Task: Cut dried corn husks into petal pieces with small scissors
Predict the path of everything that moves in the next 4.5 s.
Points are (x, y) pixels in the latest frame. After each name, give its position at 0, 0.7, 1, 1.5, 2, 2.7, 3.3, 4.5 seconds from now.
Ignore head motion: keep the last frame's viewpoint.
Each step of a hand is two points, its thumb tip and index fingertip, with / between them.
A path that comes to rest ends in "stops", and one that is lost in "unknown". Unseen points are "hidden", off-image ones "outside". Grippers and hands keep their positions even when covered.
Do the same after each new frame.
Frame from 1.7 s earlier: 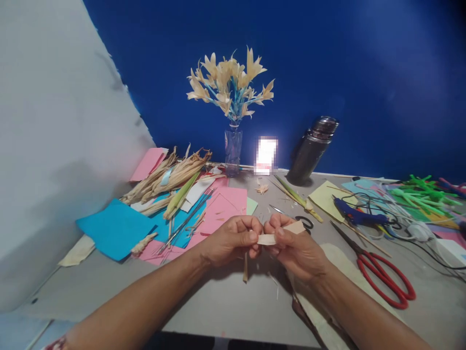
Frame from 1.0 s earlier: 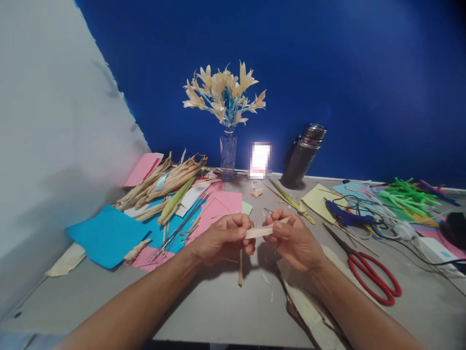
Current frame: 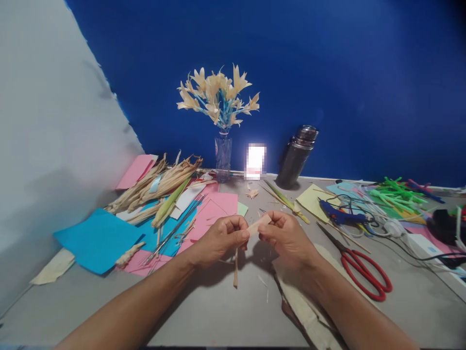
pale dried corn husk strip: (256, 227) (256, 232) (260, 234) (259, 234) (253, 221) (238, 212) (240, 202) (234, 222)
small black-handled scissors: (283, 220) (283, 220) (283, 220) (283, 220) (283, 220) (280, 211) (258, 227) (255, 241)
left hand: (253, 233)/(244, 238) (255, 237)/(244, 242) (255, 241)/(244, 245) (253, 239)/(243, 244) (248, 227)/(242, 234) (242, 221)/(238, 223) (240, 212)/(229, 210) (245, 216)/(237, 224)
right hand: (258, 230)/(265, 231) (264, 225)/(271, 227) (270, 221)/(262, 217) (284, 210)/(281, 209) (287, 200)/(292, 208) (282, 220)/(281, 223) (260, 248)/(261, 238) (263, 252)/(268, 254)

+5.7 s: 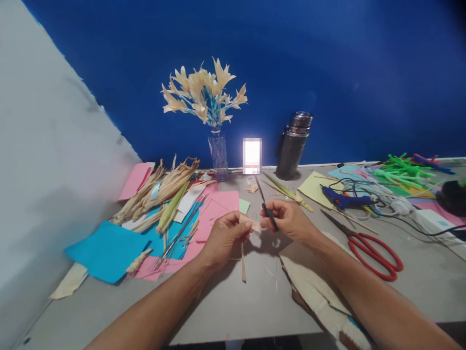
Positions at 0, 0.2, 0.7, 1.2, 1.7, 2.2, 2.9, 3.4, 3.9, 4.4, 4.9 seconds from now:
small black-handled scissors: (266, 208) (267, 206) (269, 223) (255, 218) stops
left hand: (253, 223)/(247, 229) (248, 220)/(244, 221) (248, 231)/(255, 234) (250, 226)/(250, 230) (250, 230)/(254, 232) (248, 221)/(250, 229) (253, 227)/(252, 229) (260, 233)/(254, 238) (254, 231)/(258, 233) (251, 231)/(254, 236) (256, 231)/(253, 240)
right hand: (259, 223)/(264, 220) (273, 218)/(276, 210) (282, 233)/(282, 228) (257, 227)/(263, 241) (258, 219)/(262, 241) (259, 226)/(266, 239) (260, 216)/(262, 237) (252, 228)/(260, 232) (257, 228)/(263, 233) (256, 229)/(262, 234) (257, 234)/(263, 233)

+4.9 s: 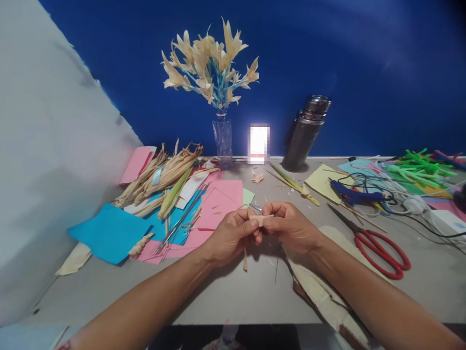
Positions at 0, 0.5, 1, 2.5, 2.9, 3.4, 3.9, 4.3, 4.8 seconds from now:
pale dried corn husk strip: (260, 221) (261, 220) (260, 221) (255, 215) (257, 218) (260, 223) (255, 219) (257, 219) (251, 207)
small black-handled scissors: (259, 209) (259, 209) (259, 209) (259, 209) (259, 209) (259, 209) (259, 209) (259, 209) (275, 218)
left hand: (262, 223)/(257, 231) (262, 222)/(257, 229) (260, 223)/(255, 228) (255, 217)/(249, 223) (255, 221)/(250, 226) (257, 224)/(251, 228) (254, 221)/(248, 225) (254, 220)/(249, 226) (250, 208)/(242, 211)
right hand: (262, 226)/(268, 225) (262, 225)/(262, 218) (267, 222)/(262, 216) (277, 210)/(269, 207) (280, 213)/(271, 212) (275, 219)/(264, 214) (280, 205)/(267, 209) (284, 204)/(286, 209) (287, 227)/(286, 222)

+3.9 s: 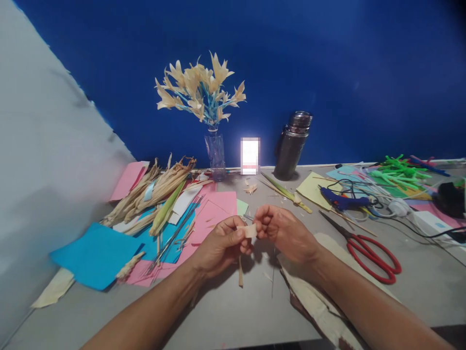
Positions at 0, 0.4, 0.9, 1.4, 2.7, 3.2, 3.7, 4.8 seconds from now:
pale dried corn husk strip: (248, 231) (249, 231) (243, 219) (235, 218) (225, 218) (224, 218) (225, 219) (231, 213)
small black-handled scissors: (253, 219) (253, 219) (269, 228) (267, 208) (246, 237) (247, 238) (248, 239) (245, 229)
left hand: (246, 233)/(241, 237) (246, 232)/(241, 239) (242, 219)/(235, 223) (229, 215)/(224, 218) (222, 214)/(217, 220) (222, 214)/(217, 220) (223, 214)/(216, 220) (240, 220)/(232, 224)
right hand: (270, 216)/(259, 220) (274, 214)/(277, 219) (282, 237)/(281, 231) (266, 223)/(265, 223) (248, 255)/(254, 260) (246, 254)/(255, 260) (243, 260)/(261, 262) (242, 245)/(247, 254)

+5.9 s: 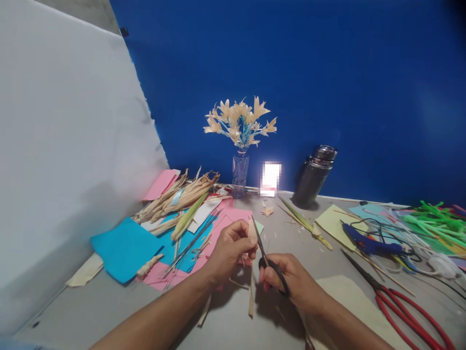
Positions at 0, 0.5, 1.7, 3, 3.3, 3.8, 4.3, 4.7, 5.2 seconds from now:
pale dried corn husk strip: (252, 232) (250, 234) (250, 234) (253, 243) (247, 237) stops
small black-handled scissors: (264, 256) (263, 256) (272, 255) (267, 259) (266, 263) stops
left hand: (258, 241)/(249, 241) (255, 244)/(248, 243) (247, 246)/(243, 242) (250, 240)/(246, 240) (244, 233)/(238, 233) stops
right hand: (264, 272)/(267, 288) (260, 273)/(269, 289) (278, 273)/(276, 289) (264, 280)/(265, 286) (265, 284)/(265, 294) (267, 282)/(270, 298) (262, 284)/(275, 298) stops

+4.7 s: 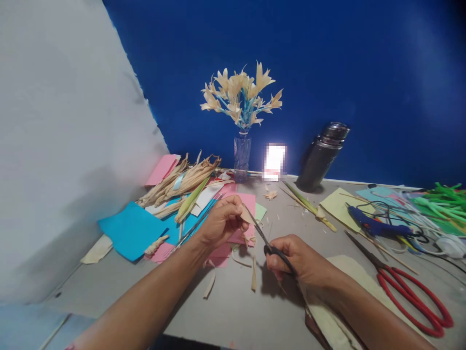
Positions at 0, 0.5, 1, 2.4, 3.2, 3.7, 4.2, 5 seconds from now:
pale dried corn husk strip: (245, 215) (246, 216) (247, 219) (274, 230) (267, 236) (271, 236) (256, 223) (258, 226)
small black-handled scissors: (268, 245) (269, 247) (269, 246) (292, 213) (290, 218) (290, 218) (270, 233) (272, 229)
left hand: (243, 212)/(238, 212) (243, 212)/(238, 212) (247, 217)/(241, 216) (264, 234)/(273, 241) (260, 242)/(258, 238) (268, 232)/(265, 238) (258, 217)/(252, 221) (261, 224)/(255, 227)
right hand: (262, 262)/(278, 275) (263, 260)/(279, 275) (262, 260)/(278, 275) (277, 233)/(278, 222) (278, 236)/(279, 232) (275, 238)/(278, 232) (265, 239)/(265, 255) (267, 238)/(273, 256)

